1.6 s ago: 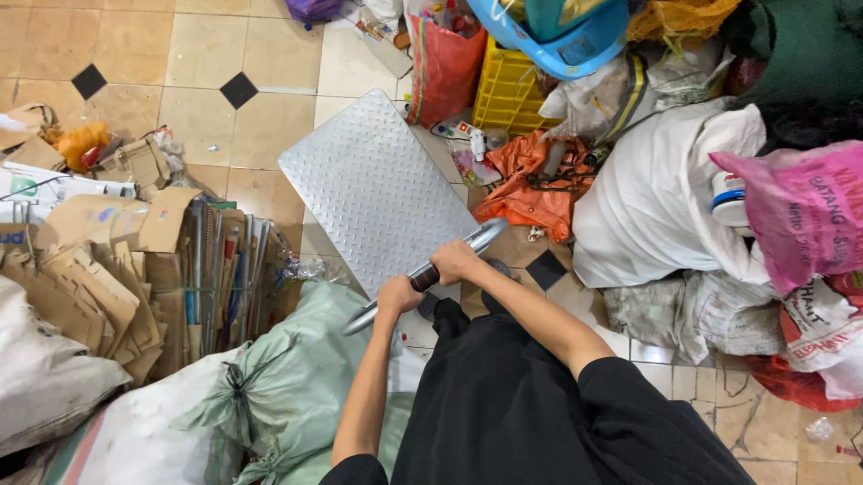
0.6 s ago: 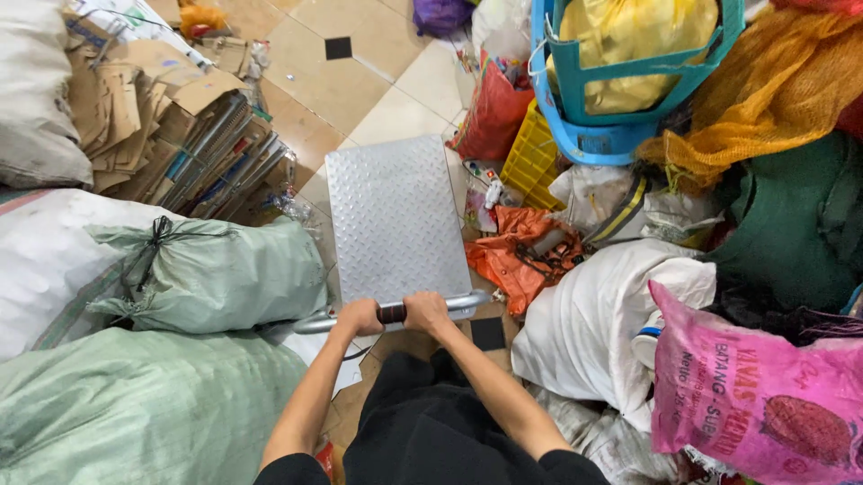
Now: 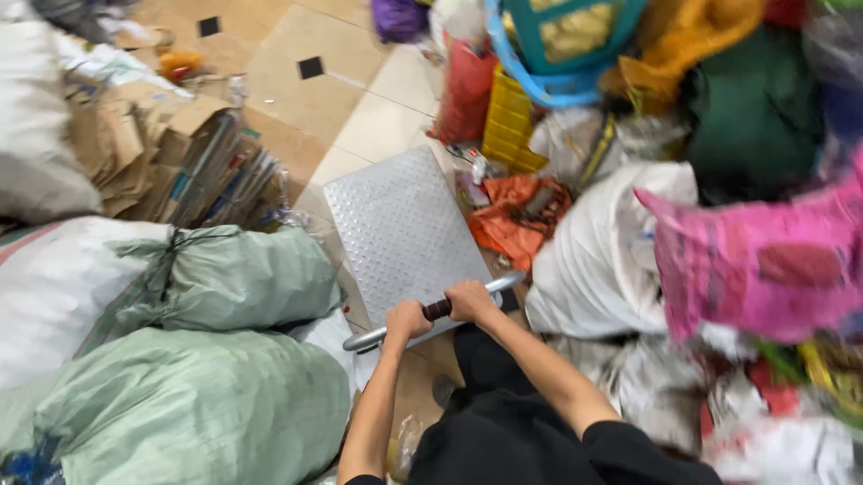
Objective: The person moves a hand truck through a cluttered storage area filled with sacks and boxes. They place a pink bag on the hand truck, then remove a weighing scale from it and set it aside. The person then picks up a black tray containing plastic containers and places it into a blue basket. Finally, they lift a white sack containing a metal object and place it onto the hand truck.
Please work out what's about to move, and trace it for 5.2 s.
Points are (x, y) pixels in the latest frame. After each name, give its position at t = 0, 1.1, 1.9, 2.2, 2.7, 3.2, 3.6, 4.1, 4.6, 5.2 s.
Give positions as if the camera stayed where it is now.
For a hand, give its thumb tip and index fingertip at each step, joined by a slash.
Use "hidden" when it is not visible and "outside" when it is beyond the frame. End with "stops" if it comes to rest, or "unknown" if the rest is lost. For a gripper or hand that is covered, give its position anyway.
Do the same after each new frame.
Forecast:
silver platform hand truck: (405, 240) (448, 313) (463, 399) (462, 405) (474, 416) (485, 457) (534, 459) outside outside outside
left hand: (427, 322)/(424, 317) (499, 431)/(488, 418) outside outside outside outside outside outside outside outside
right hand: (453, 305)/(453, 299) (531, 438)/(515, 417) outside outside outside outside outside outside outside outside

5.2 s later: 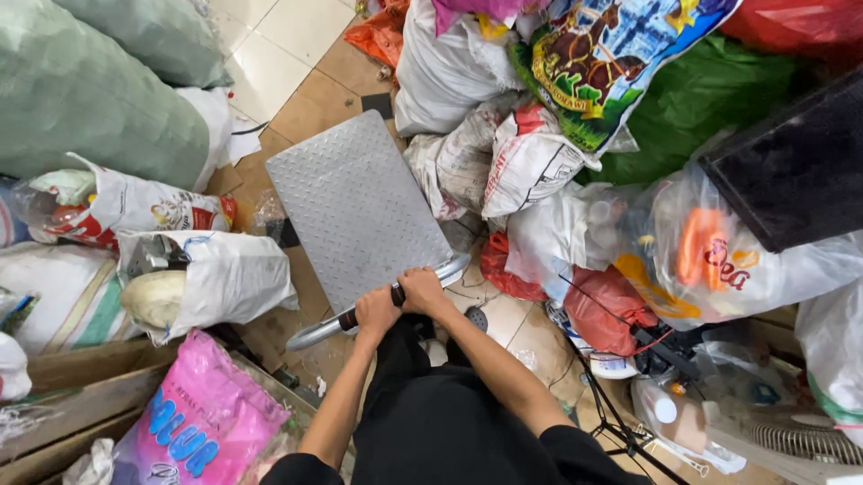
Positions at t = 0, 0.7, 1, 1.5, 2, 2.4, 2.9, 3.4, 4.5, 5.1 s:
silver platform hand truck: (360, 216) (378, 243) (361, 250) (351, 285) (353, 299) (415, 274) stops
black bin of plastic containers: (789, 162) (789, 162) (789, 162) (789, 162) (789, 162) (789, 162) (828, 133) (837, 126) (579, 230) (429, 269)
left hand: (393, 300)/(389, 296) (433, 318)/(427, 312) (419, 338)/(408, 329) (402, 398)/(394, 375) (404, 413)/(402, 396) (487, 347)/(483, 331) (707, 257)/(709, 249) (717, 238)/(717, 234) (536, 295)/(524, 270) (418, 359)/(396, 344)
right hand: (402, 302)/(405, 289) (443, 312)/(444, 301) (424, 329)/(424, 316) (412, 391)/(406, 370) (409, 408)/(397, 385) (511, 330)/(511, 306) outside outside (717, 321)/(745, 302) (535, 324)/(541, 307)

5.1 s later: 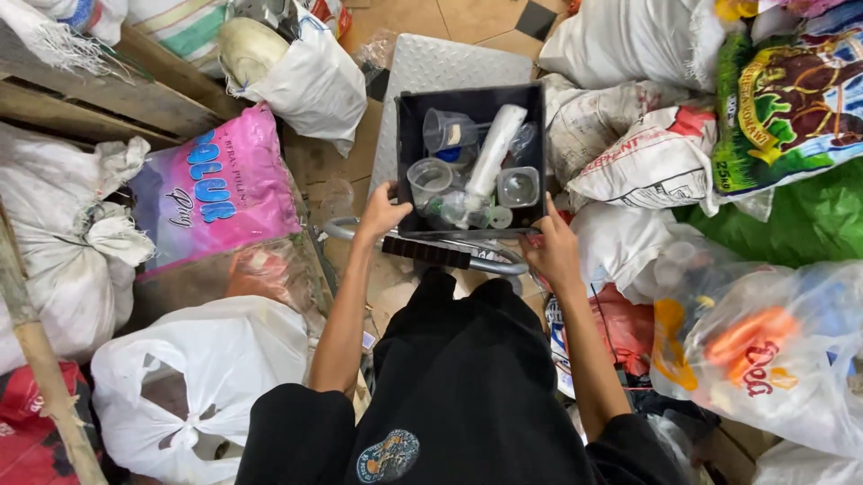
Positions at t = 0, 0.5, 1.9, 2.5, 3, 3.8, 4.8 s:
silver platform hand truck: (452, 128) (452, 128) (452, 128) (452, 128) (452, 128) (421, 19) outside
black bin of plastic containers: (471, 162) (457, 162) (434, 145) (406, 165) stops
left hand: (408, 204)/(402, 183) (408, 171)/(404, 163) (403, 119)/(404, 112) (376, 123)/(371, 106) (344, 163)/(347, 141) (389, 119)/(396, 75) (388, 68)/(396, 61)
right hand: (519, 238)/(536, 226) (486, 203)/(507, 183) (461, 162)/(464, 153) (451, 164)/(457, 159) (411, 172)/(410, 170) (396, 119)/(401, 94) (419, 69)/(423, 64)

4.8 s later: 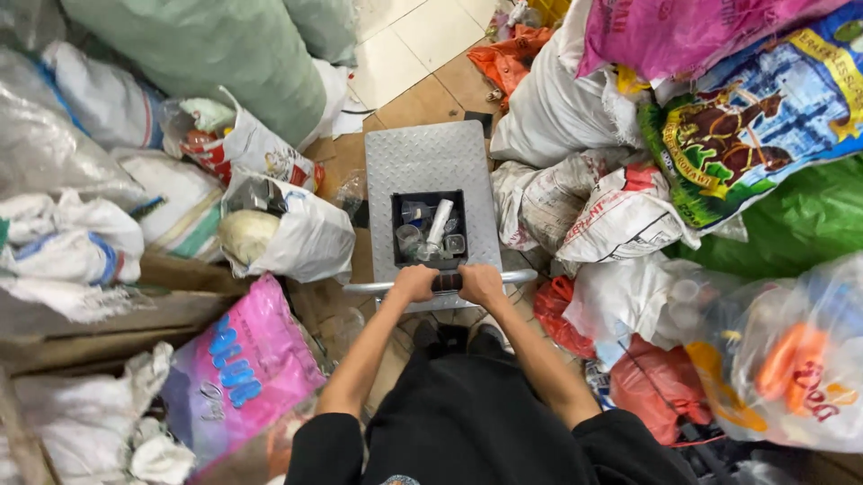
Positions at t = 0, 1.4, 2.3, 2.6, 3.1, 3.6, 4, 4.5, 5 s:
silver platform hand truck: (431, 209) (422, 82) outside outside outside outside outside outside outside
left hand: (430, 290)/(434, 279) (398, 128)/(396, 122) (408, 3)/outside outside outside outside outside outside outside
right hand: (463, 285)/(464, 278) (430, 125)/(431, 120) outside outside outside outside outside outside outside

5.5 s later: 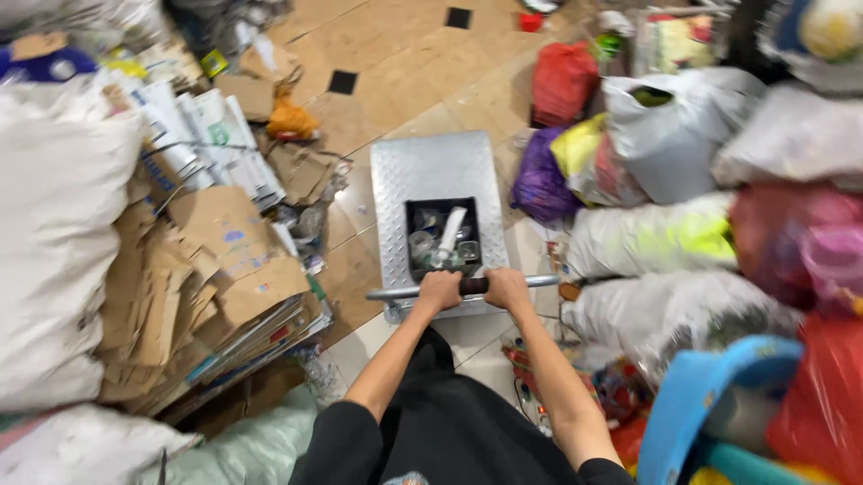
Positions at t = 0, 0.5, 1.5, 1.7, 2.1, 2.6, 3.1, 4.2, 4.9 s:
silver platform hand truck: (438, 220) (402, 170) (379, 131) stops
black bin of plastic containers: (444, 237) (444, 237) (444, 237) (444, 237) (444, 237) (383, 160) (388, 181) (455, 128) (634, 125)
left hand: (457, 292)/(454, 283) (381, 240)/(379, 233) (400, 189)/(384, 197) (418, 190)/(406, 197) (387, 196)/(369, 209) (403, 213)/(393, 224) (419, 224)/(414, 233) (482, 174)/(479, 189) (623, 136)/(636, 151)
right hand: (488, 290)/(487, 283) (412, 243)/(414, 234) (428, 167)/(415, 169) (431, 145)/(420, 145) (420, 138)/(407, 122) (422, 143)/(405, 142) (413, 156)/(399, 157) (420, 123)/(412, 131) (530, 159)/(525, 172)

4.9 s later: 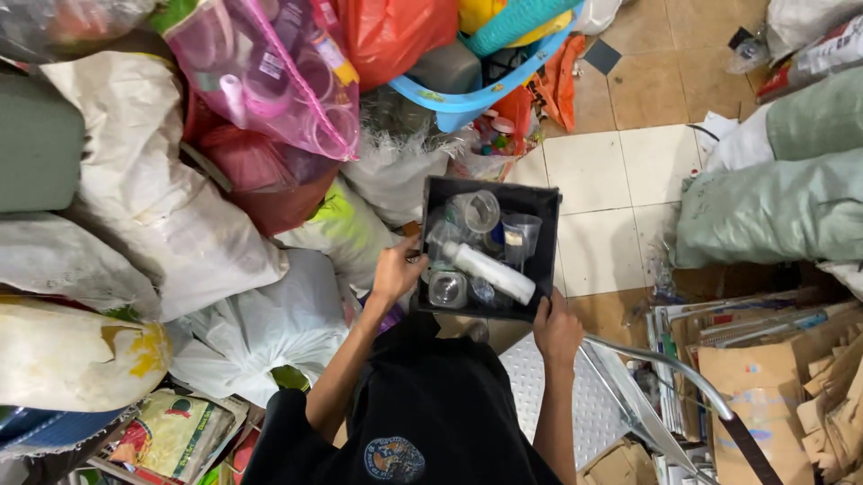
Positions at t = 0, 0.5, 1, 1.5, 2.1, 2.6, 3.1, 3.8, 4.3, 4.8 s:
black bin of plastic containers: (485, 249) (343, 105) outside outside outside outside outside outside outside outside
left hand: (426, 257)/(420, 232) (311, 175)/(302, 160) outside outside outside outside outside outside outside outside
right hand: (543, 299)/(553, 289) (458, 184)/(475, 166) (403, 64)/(448, 0) outside outside outside outside outside outside outside

